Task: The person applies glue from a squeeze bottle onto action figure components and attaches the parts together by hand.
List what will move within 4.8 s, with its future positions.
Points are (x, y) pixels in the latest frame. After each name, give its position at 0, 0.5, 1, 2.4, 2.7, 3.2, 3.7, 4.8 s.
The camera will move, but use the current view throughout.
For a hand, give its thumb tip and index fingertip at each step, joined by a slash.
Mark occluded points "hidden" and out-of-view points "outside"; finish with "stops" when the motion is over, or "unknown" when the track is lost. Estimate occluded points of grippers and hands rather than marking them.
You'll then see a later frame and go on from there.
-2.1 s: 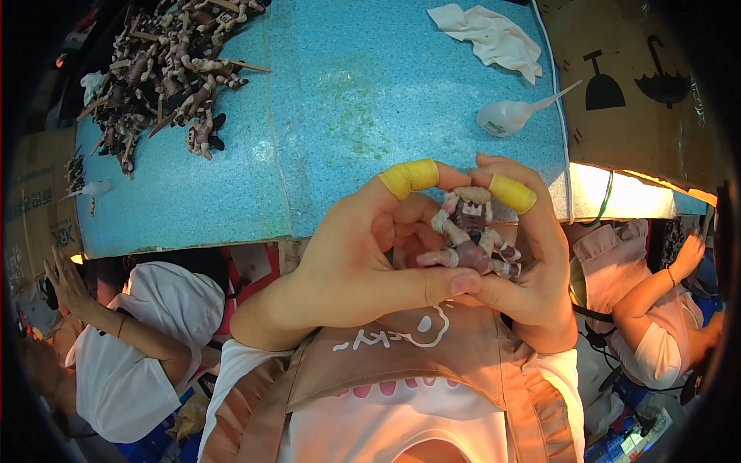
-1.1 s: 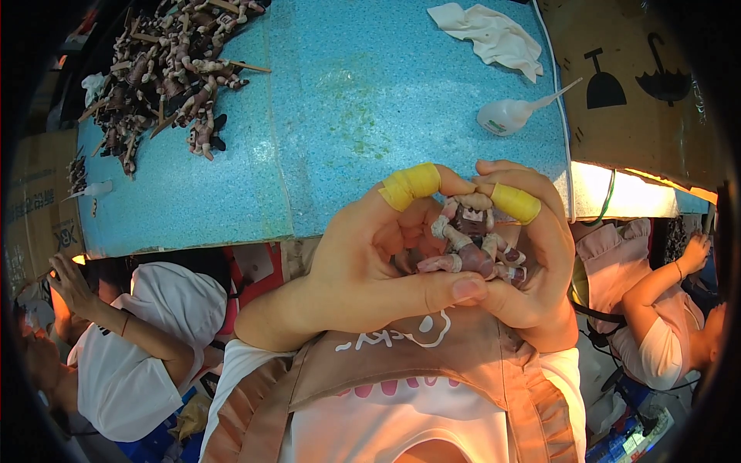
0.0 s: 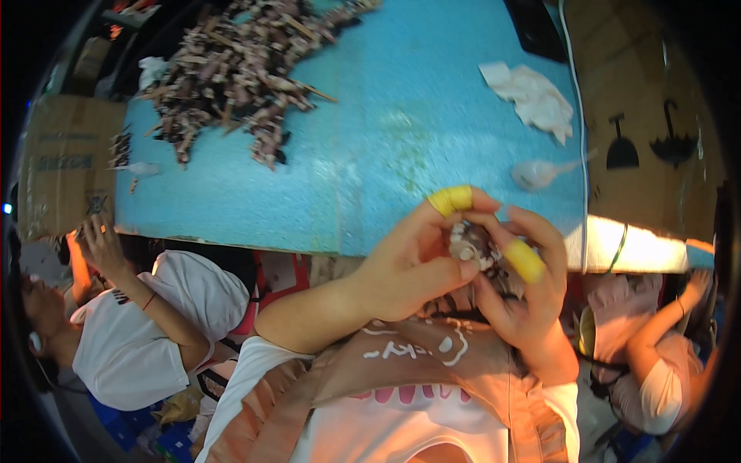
clear squeeze glue bottle: (536, 175) (536, 175) (543, 197) (547, 350) (533, 345) (530, 343) (545, 345) (566, 293)
brown action figure with sword: (475, 247) outside hidden hidden hidden hidden hidden hidden
brown action figure with sword: hidden hidden hidden (467, 227) (465, 230) (462, 227) (457, 228) (435, 191)
brown action figure with sword: hidden hidden (395, 83) (352, 85) stops
left hand: (471, 264)/(487, 197) outside (359, 89)/(365, 61) (485, 251)/(476, 204) (475, 250)/(470, 209) (475, 248)/(464, 206) (477, 248)/(463, 208) (452, 210)/(439, 173)
right hand: (480, 273)/(501, 234) (491, 218)/(510, 179) (517, 217)/(523, 199) (529, 367)/(574, 352) (507, 357)/(545, 354) (503, 362)/(539, 359) (516, 365)/(557, 364) (533, 294)/(557, 280)

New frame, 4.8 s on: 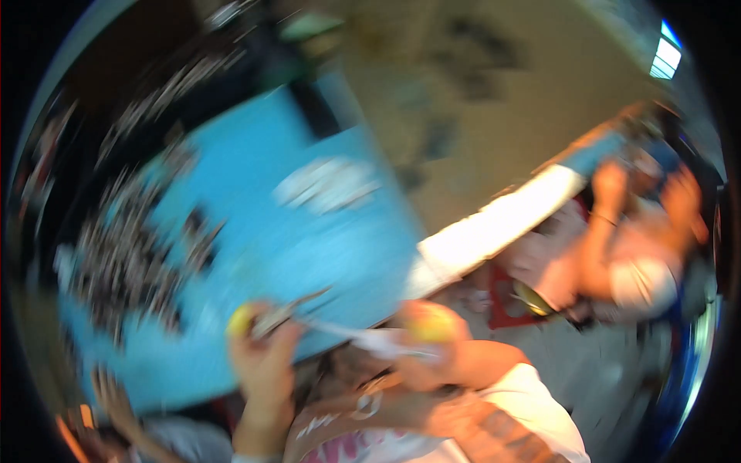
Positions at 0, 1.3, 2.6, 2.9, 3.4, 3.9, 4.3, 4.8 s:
clear squeeze glue bottle: (388, 344) (325, 245) stops
brown action figure with sword: (271, 319) (268, 323) (339, 336) (325, 341) (331, 341) (342, 350) (340, 349) (352, 357)
small tan collar piece: hidden hidden (357, 334) (345, 333) (344, 342) (339, 339) (335, 337) (345, 337)
left hand: (291, 325)/(267, 305) (264, 331)/(256, 310) (345, 351)/(333, 323) (335, 354)/(321, 326) (332, 357)/(327, 327) (344, 365)/(332, 341) (334, 357)/(332, 323) (361, 390)/(336, 327)
right hand: (385, 348)/(391, 331) (407, 108)/(410, 107) (364, 340)/(368, 326) (352, 341)/(351, 329) (349, 349)/(360, 347) (362, 351)/(359, 341) (359, 369)/(349, 339) (367, 388)/(352, 329)

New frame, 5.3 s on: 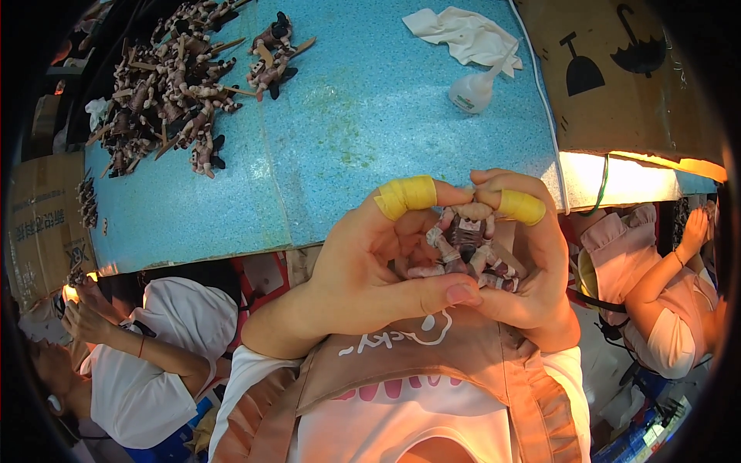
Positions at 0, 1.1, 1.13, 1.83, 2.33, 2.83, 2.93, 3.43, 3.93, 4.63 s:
clear squeeze glue bottle: (472, 93) (472, 93) (472, 93) (472, 93) (472, 93) (503, 126) (514, 148) (541, 179) (556, 312) (519, 312)
brown action figure with sword: (468, 242) (431, 230) (430, 229) (323, 114) hidden hidden hidden hidden hidden hidden
brown action figure with sword: (272, 36) (272, 36) (272, 36) (272, 36) (272, 36) (284, 47) (263, 33) (460, 175) (423, 188) (410, 188)
small tan collar piece: (472, 211) (424, 238) (423, 238) hidden hidden hidden hidden hidden hidden hidden
left hand: (464, 301)/(456, 186) (430, 254)/(437, 155) (430, 253)/(437, 154) (317, 96)/(316, 63) outside (303, 85)/(289, 48) (287, 66)/(266, 35) (442, 196)/(446, 142) (445, 212)/(444, 152) (433, 212)/(437, 157)
right hand: (455, 295)/(482, 200) (446, 248)/(444, 214) (445, 247)/(443, 213) (453, 175)/(462, 120) (443, 164)/(454, 103) (488, 159)/(499, 137) (504, 168)/(530, 133) (561, 212)/(525, 131) (551, 330)/(589, 309) (512, 343)/(540, 331)

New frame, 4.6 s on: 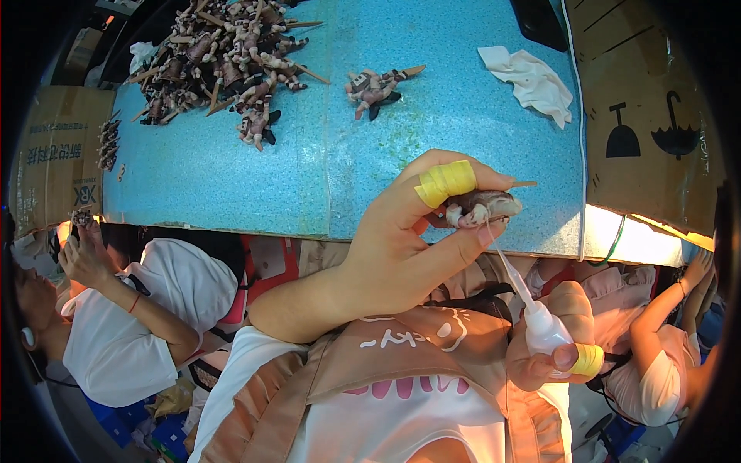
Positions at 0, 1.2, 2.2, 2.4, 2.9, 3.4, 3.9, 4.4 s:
clear squeeze glue bottle: (546, 332) (564, 327) (549, 188) (530, 154) (539, 156) stops
brown action figure with sword: (478, 208) (477, 202) (447, 178) (453, 176) (470, 189) (525, 234) (500, 249) (500, 244)
small tan collar piece: hidden hidden hidden hidden hidden (588, 272) (531, 254) (513, 258)
left hand: (484, 234)/(501, 187) (484, 229)/(491, 175) (441, 199)/(436, 143) (430, 181)/(425, 134) (447, 195)/(446, 146) (508, 254)/(526, 210) (491, 266)/(513, 227) (484, 274)/(512, 228)
right hand: (528, 362)/(555, 354) (538, 355)/(568, 342) (527, 205)/(536, 174) (514, 167)/(536, 146) (620, 162)/(619, 159) (579, 275)/(604, 264) (515, 270)/(541, 260) (511, 261)/(529, 269)

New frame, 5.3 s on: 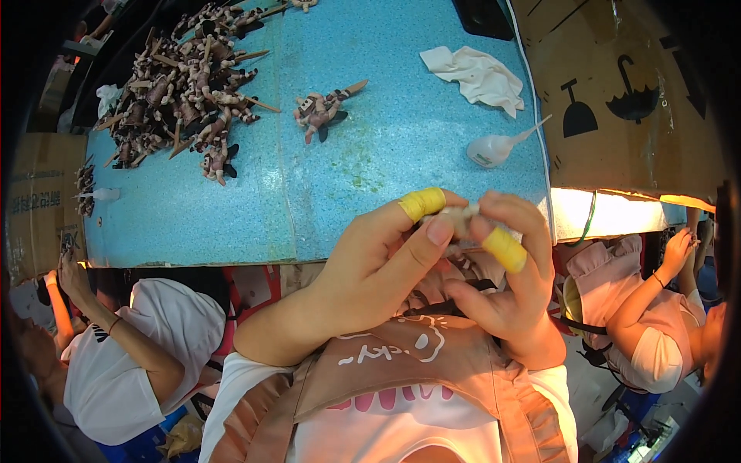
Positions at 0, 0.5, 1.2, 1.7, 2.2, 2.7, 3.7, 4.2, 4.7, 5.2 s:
clear squeeze glue bottle: (491, 150) (491, 150) (491, 150) (491, 150) (491, 150) (491, 150) (548, 231) (537, 328) (513, 332) (518, 331)
brown action figure with sword: (454, 237) (466, 264) (465, 263) (436, 249) (368, 156) hidden hidden hidden hidden hidden
brown action figure with sword: (318, 112) (318, 112) (318, 112) (318, 112) (318, 112) (318, 112) (431, 223) (441, 218) (430, 216) (430, 216)
small tan collar piece: (456, 218) (472, 236) (472, 231) (432, 255) hidden hidden hidden hidden hidden hidden
left hand: (446, 245)/(461, 211) (462, 310)/(466, 215) (459, 309)/(460, 203) (442, 265)/(449, 171) (368, 152)/(362, 108) outside (404, 168)/(448, 150) (445, 239)/(457, 186) (436, 238)/(446, 190) (436, 235)/(447, 191)
right hand: (452, 269)/(478, 223) (450, 308)/(487, 225) (440, 319)/(476, 231) (450, 268)/(455, 236) (461, 221)/(489, 160) (447, 201)/(466, 146) (565, 251)/(536, 187) (522, 364)/(537, 318) (477, 364)/(517, 354) (485, 357)/(524, 355)

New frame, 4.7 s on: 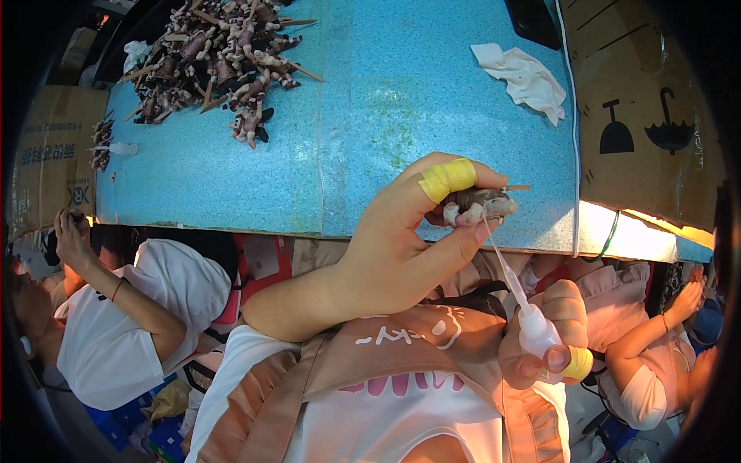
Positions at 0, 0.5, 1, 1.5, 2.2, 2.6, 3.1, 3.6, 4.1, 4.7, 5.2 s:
clear squeeze glue bottle: (540, 335) (544, 334) (552, 328) (553, 331) (544, 191) (533, 165) stops
brown action figure with sword: (476, 207) (476, 207) (473, 203) (473, 200) (446, 187) (430, 163) (442, 180) (508, 218) (486, 237) (490, 246) (489, 249)
small tan collar piece: hidden hidden hidden hidden hidden hidden hidden hidden (515, 242) (501, 263) hidden
left hand: (473, 231)/(491, 185) (475, 228)/(493, 185) (473, 225)/(487, 179) (475, 223)/(483, 171) (460, 214)/(459, 157) (431, 175)/(423, 130) (444, 193)/(442, 145) (505, 243)/(518, 200) (479, 253)/(495, 214) (481, 275)/(507, 228) (474, 264)/(501, 230)
right hand: (495, 363)/(537, 358) (504, 358)/(544, 360) (538, 380)/(553, 347) (537, 373)/(557, 341) (530, 194)/(546, 173) (566, 215)/(600, 217) (650, 140)/(655, 130) (594, 275)/(616, 271) (509, 251)/(538, 247) (505, 276)/(528, 262) (502, 264)/(517, 250)

